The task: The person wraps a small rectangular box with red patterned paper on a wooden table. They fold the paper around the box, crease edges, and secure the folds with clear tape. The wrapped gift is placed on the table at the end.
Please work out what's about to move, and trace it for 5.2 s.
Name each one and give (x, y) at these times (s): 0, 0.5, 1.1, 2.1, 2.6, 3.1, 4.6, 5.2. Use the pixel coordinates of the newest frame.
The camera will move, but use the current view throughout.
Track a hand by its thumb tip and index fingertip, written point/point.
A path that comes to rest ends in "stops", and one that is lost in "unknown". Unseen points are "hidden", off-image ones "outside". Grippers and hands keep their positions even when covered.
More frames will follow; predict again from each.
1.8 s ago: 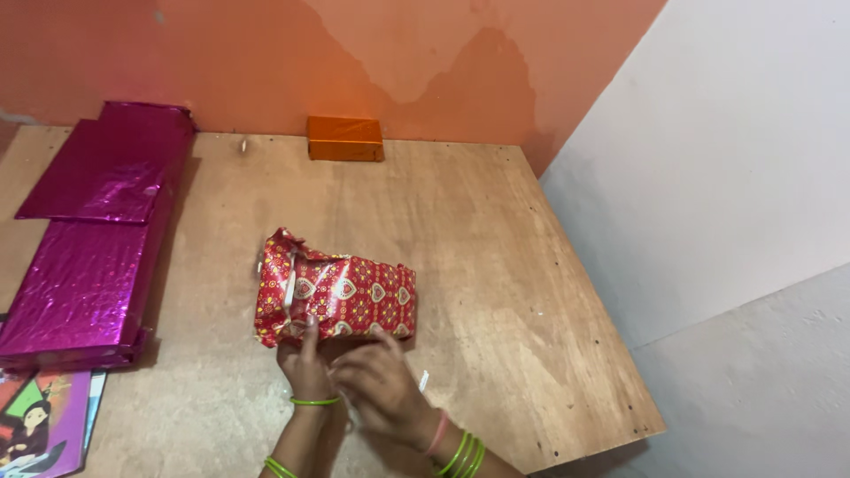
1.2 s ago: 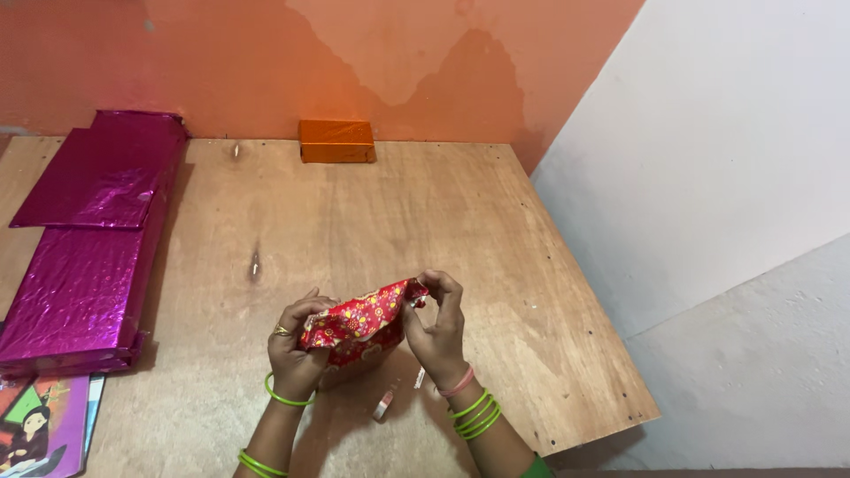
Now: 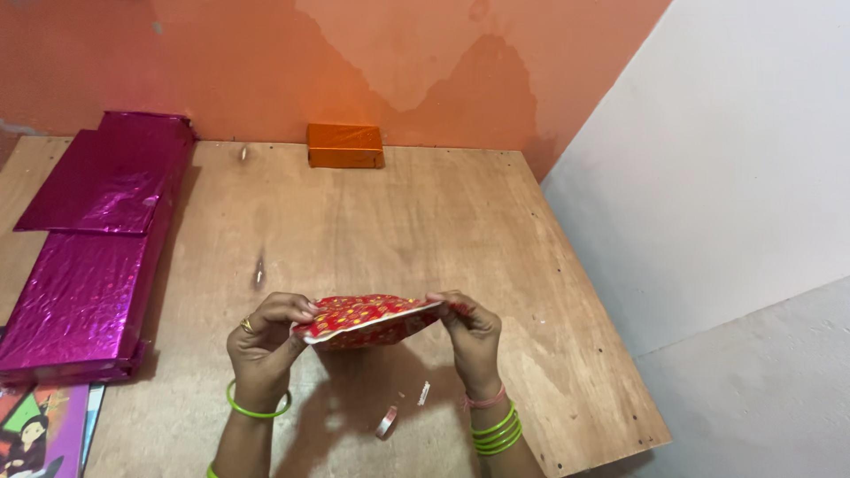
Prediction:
box in red patterned wrapping paper: (372, 323) (350, 313) (349, 223) (336, 306) stops
left hand: (310, 330)/(306, 320) (267, 302)/(261, 296) (265, 184)/(257, 182) (276, 372)/(277, 368) (296, 388)/(291, 389) (302, 385)/(302, 387) (338, 385)/(335, 368) (333, 401)/(336, 388)
right hand: (438, 309)/(433, 298) (425, 294)/(419, 287) (442, 193)/(438, 195) (401, 367)/(392, 362) (399, 360)/(399, 362) (400, 359)/(399, 358) (387, 368)/(376, 347) (378, 393)/(368, 379)

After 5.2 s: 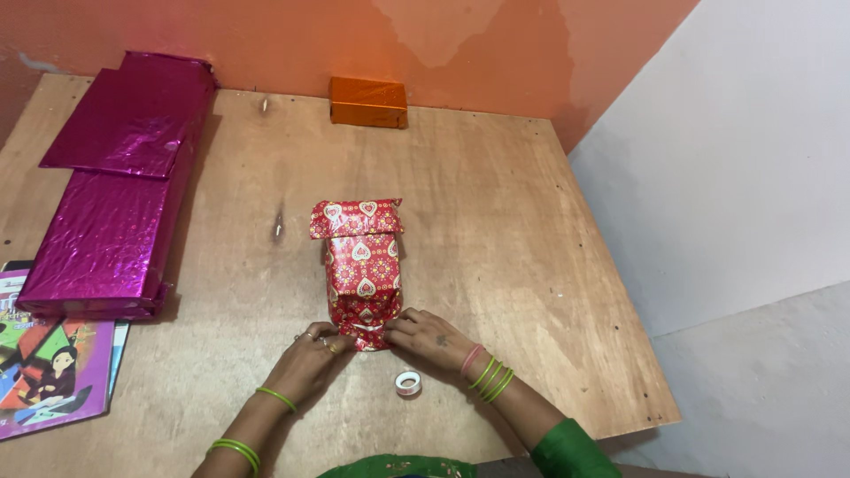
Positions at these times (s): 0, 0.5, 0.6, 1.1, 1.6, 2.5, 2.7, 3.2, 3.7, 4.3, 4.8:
box in red patterned wrapping paper: (363, 266) (368, 267) (371, 272) (364, 274) (378, 281) (378, 296) (380, 305) (377, 311) (372, 298) (370, 300) (378, 287)
left hand: (350, 356)/(354, 344) (345, 355)/(353, 338) (343, 363)/(355, 340) (333, 317)/(338, 300) (363, 323)/(360, 310) (349, 300)/(344, 300) (347, 301)/(344, 302) (352, 317)/(346, 319) (349, 314)/(346, 311) (344, 314)/(333, 309) (345, 302)/(345, 291)
right hand: (395, 352)/(387, 338) (403, 336)/(396, 328) (405, 333)/(397, 326) (402, 344)/(409, 303) (440, 307)/(440, 295) (425, 288)/(427, 289) (424, 289)/(427, 294) (418, 309)/(418, 293) (408, 310)/(407, 304) (404, 309)/(409, 292) (412, 300)/(411, 292)

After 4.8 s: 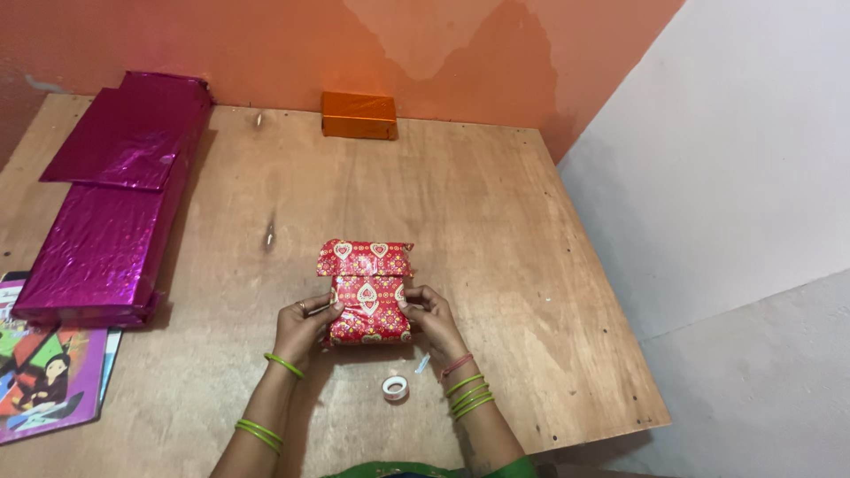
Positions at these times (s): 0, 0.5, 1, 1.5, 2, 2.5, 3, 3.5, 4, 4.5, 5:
left hand: (336, 309)/(336, 299) (316, 307)/(315, 305) (334, 314)/(331, 311) (333, 355)/(326, 349) (331, 342)/(328, 333) (337, 351)/(332, 345) (329, 340)/(329, 333) (323, 334)/(328, 328) (387, 329)/(393, 294) stops
right hand: (401, 305)/(401, 297) (401, 301)/(406, 295) (399, 303)/(404, 295) (399, 300)/(402, 293) (402, 300)/(404, 294) (400, 300)/(404, 294) (399, 302)/(402, 295) (398, 304)/(402, 297) (422, 311)/(421, 310) (407, 333)/(408, 330) (417, 328)/(410, 316)

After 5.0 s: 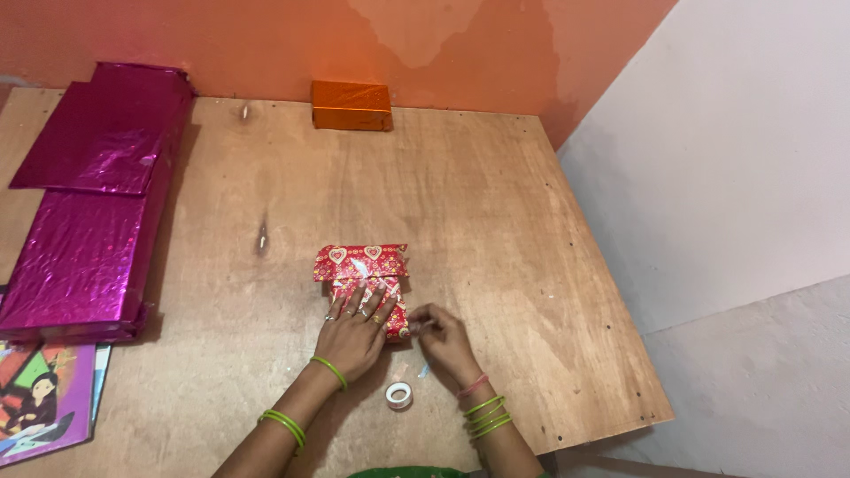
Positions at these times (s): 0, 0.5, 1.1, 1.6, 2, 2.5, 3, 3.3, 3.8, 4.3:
small roll of clear tape: (398, 396) (398, 396) (394, 395) (439, 330) (410, 289) (387, 245) (369, 293) (368, 299) (367, 310) (377, 312)
left hand: (383, 331)/(392, 299) (382, 326)/(392, 293) (379, 320)/(391, 290) (381, 311)/(387, 295) (367, 312)/(378, 294) (362, 322)/(369, 314) (361, 319)/(356, 312) (360, 320)/(355, 313) (360, 313)/(360, 283) (361, 314)/(372, 294)
right hand: (418, 332)/(410, 320) (434, 337)/(430, 331) (388, 415)/(389, 383) (446, 322)/(427, 319) (410, 285)/(396, 284) (385, 256)/(377, 245) (381, 312)/(363, 289) (366, 321)/(356, 290) (374, 325)/(371, 281) (374, 328)/(381, 290)

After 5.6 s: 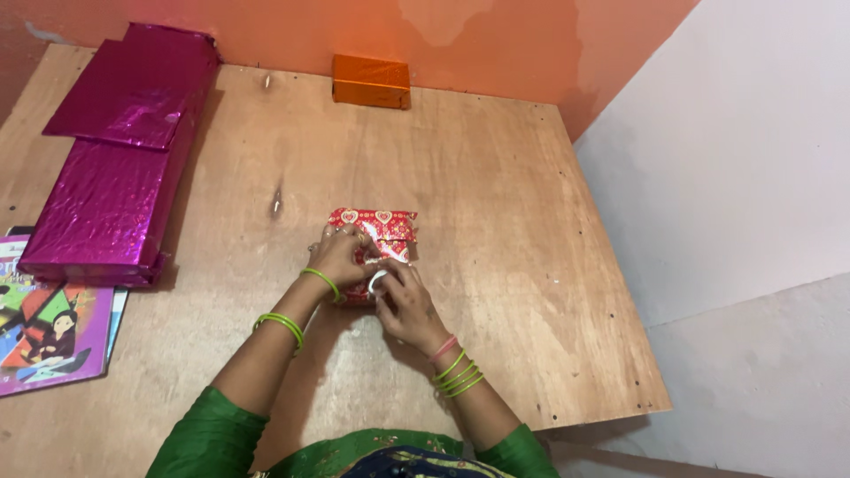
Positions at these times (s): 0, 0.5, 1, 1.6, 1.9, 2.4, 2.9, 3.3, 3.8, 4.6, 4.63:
small roll of clear tape: (380, 283) (372, 281) (375, 291) (375, 291) (375, 291) (375, 291) (374, 296) (379, 292) (376, 296) (352, 309) (354, 310)
small silver razor blade: hidden hidden hidden (424, 334) (422, 339) (425, 332) (430, 313) (377, 273) (375, 280) (401, 360) (401, 360)
left hand: (378, 271)/(372, 255) (374, 275)/(371, 253) (376, 269)/(372, 246) (380, 359)/(384, 345) (390, 357)/(394, 348) (382, 355)/(386, 346) (380, 320)/(361, 294) (381, 307)/(372, 301) (379, 305)/(373, 299) (328, 310)/(345, 297) (330, 312)/(348, 299)
right hand: (378, 301)/(379, 285) (366, 315)/(368, 294) (393, 314)/(397, 289) (428, 335)/(426, 328) (427, 341)/(431, 334) (434, 334)/(437, 331) (440, 322)/(439, 315) (390, 277)/(386, 271) (388, 282)/(385, 276) (399, 325)/(392, 319) (399, 325)/(390, 319)

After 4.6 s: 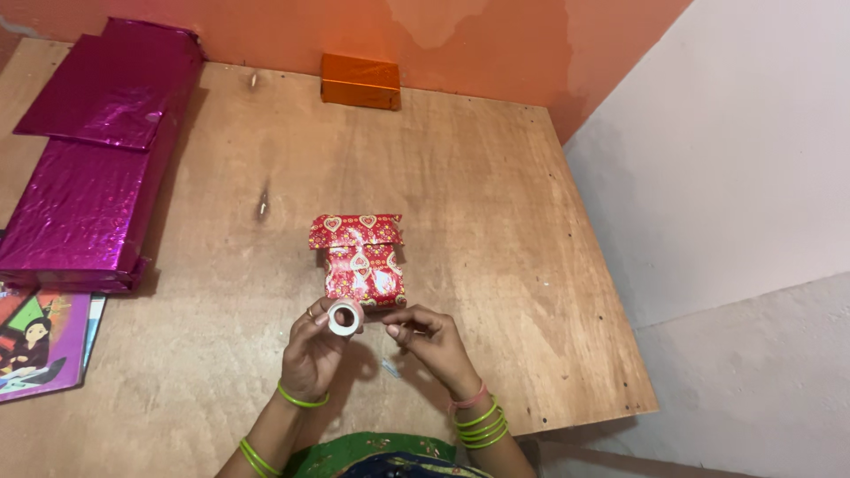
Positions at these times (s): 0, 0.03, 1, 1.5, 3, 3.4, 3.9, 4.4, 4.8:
box in red patterned wrapping paper: (361, 262) (361, 262) (361, 262) (361, 262) (361, 262) (356, 265) (378, 268) (384, 291) (392, 282)
small roll of clear tape: (345, 317) (348, 319) (377, 360) (393, 295) (407, 288) (431, 324) (450, 343) (463, 347) (431, 331)
left hand: (321, 319)/(339, 305) (323, 320)/(341, 307) (372, 376)/(369, 361) (390, 310)/(385, 297) (403, 305)/(397, 293) (378, 258)/(355, 224) (397, 276)/(380, 216) (378, 284)/(403, 253) (394, 279)/(407, 250)
right hand: (393, 334)/(386, 328) (393, 334)/(384, 328) (402, 341)/(403, 343) (418, 284)/(417, 284) (431, 260)/(432, 256) (452, 325)/(453, 315) (465, 334)/(466, 328) (471, 342)/(472, 337) (446, 328)/(450, 318)

